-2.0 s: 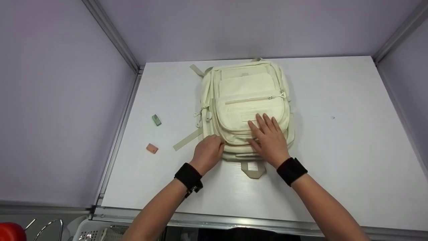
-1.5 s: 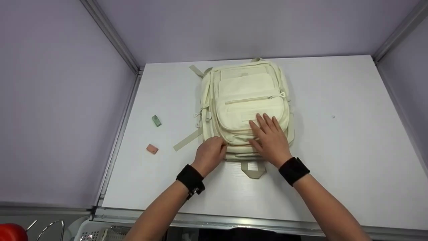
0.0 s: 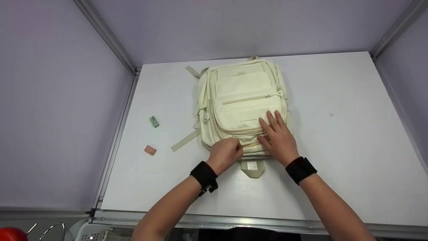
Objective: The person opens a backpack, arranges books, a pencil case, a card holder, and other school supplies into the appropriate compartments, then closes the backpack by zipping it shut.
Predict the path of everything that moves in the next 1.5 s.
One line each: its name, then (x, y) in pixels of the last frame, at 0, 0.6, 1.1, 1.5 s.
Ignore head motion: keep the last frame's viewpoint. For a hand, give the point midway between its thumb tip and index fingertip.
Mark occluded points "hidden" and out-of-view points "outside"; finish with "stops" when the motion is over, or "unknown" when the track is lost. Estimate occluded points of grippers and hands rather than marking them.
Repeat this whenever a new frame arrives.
left hand: (239, 149) (236, 149) (241, 149) (253, 147)

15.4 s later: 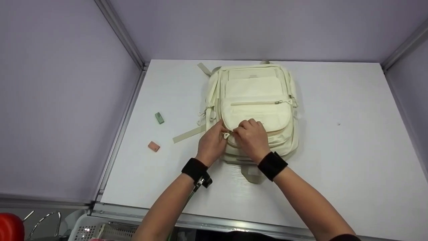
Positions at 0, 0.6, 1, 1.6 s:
left hand: (226, 130) (221, 125) (219, 121) (219, 114)

